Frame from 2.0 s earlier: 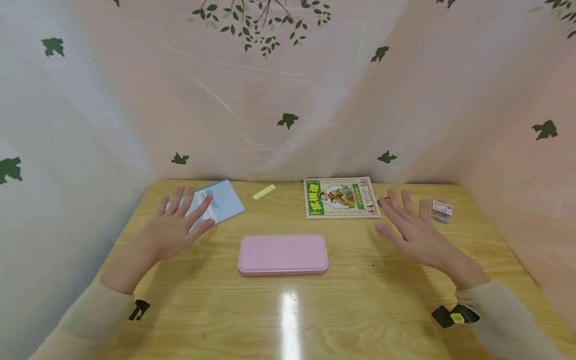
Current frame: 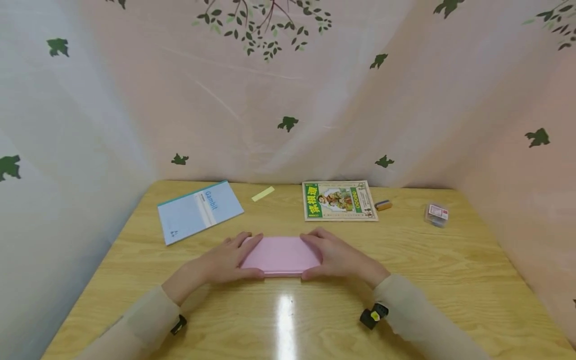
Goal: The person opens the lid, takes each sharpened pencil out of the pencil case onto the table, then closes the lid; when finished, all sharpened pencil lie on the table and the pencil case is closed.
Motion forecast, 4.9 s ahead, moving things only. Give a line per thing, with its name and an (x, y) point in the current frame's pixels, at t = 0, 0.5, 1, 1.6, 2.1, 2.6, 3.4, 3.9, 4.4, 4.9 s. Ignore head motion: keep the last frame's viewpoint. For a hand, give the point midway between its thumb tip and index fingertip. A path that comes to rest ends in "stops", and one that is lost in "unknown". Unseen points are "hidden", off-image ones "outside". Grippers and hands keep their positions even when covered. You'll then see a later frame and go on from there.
pink plastic pencil case: (282, 256) (282, 256) (281, 255) (282, 256) (282, 256) (283, 256) (283, 255) (282, 255) (281, 248) (282, 243)
left hand: (265, 253) (264, 253) (262, 256) (262, 256) (262, 256) (262, 256) (263, 255) (258, 252) (249, 241) (247, 239)
right hand: (302, 254) (303, 255) (305, 255) (304, 257) (305, 257) (305, 255) (305, 247) (307, 237) (315, 216) (320, 213)

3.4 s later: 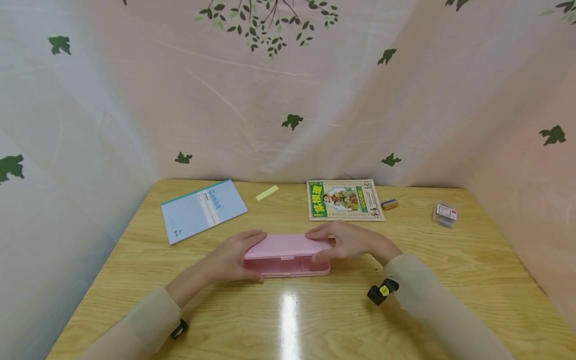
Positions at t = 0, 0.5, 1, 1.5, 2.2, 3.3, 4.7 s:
pink plastic pencil case: (287, 255) (286, 255) (285, 248) (286, 243) stops
left hand: (267, 255) (262, 252) (253, 241) stops
right hand: (310, 248) (311, 238) (320, 216) (325, 213) (327, 219) (314, 228) (300, 251)

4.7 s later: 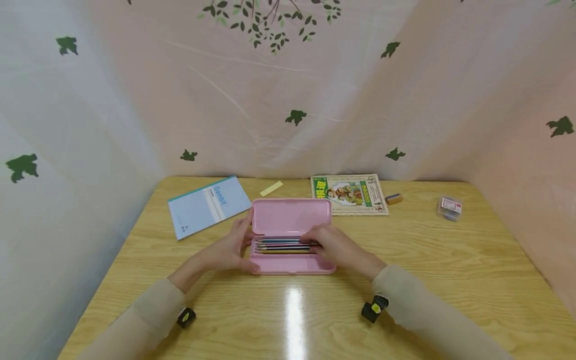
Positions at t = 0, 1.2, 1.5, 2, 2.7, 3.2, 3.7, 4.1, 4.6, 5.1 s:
red pencil: (292, 249) (291, 250) (293, 249) (294, 245) (321, 226) (355, 218) (378, 226) (389, 227) stops
right hand: (305, 246) (304, 247) (304, 248) (303, 245) (332, 230) (365, 224) (387, 228) (398, 229) stops

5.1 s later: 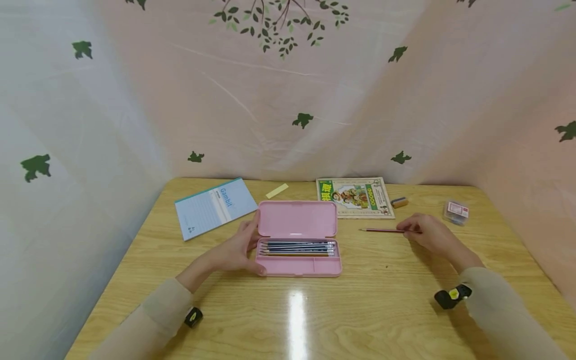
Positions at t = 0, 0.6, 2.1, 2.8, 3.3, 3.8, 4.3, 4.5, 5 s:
right hand: (401, 231) (392, 220) (317, 247) (316, 248) (317, 249) (319, 249) stops

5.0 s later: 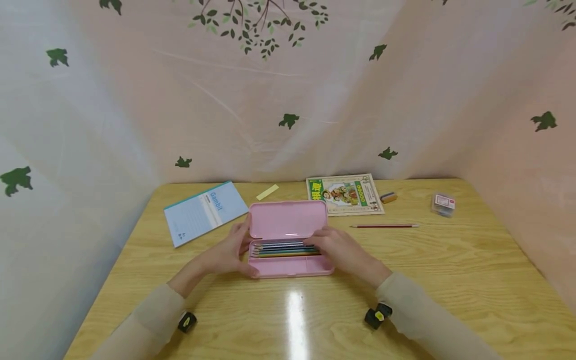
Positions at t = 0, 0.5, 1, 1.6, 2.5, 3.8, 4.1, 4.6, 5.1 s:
blue striped pencil: (290, 244) (308, 234) (354, 228) (385, 229) stops
right hand: (313, 246) (331, 234) (373, 229) (399, 229) (406, 235) (403, 231) (396, 224) (359, 226) (322, 238)

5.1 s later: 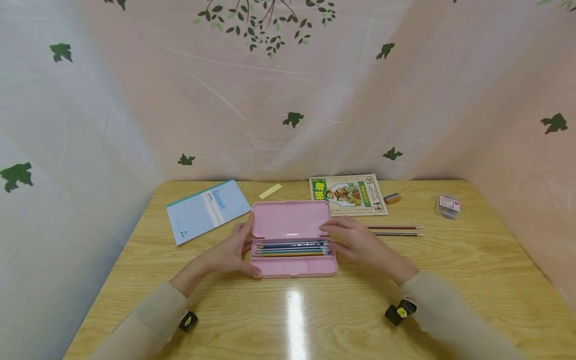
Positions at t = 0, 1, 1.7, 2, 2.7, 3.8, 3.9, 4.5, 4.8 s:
dark navy pencil: hidden (291, 249) (291, 250) (291, 251) (293, 251) (326, 234) (337, 233) (385, 232) (389, 237)
right hand: (325, 238) (310, 246) (309, 251) (310, 250) (310, 251) (347, 236) (356, 235) (396, 235) (404, 238)

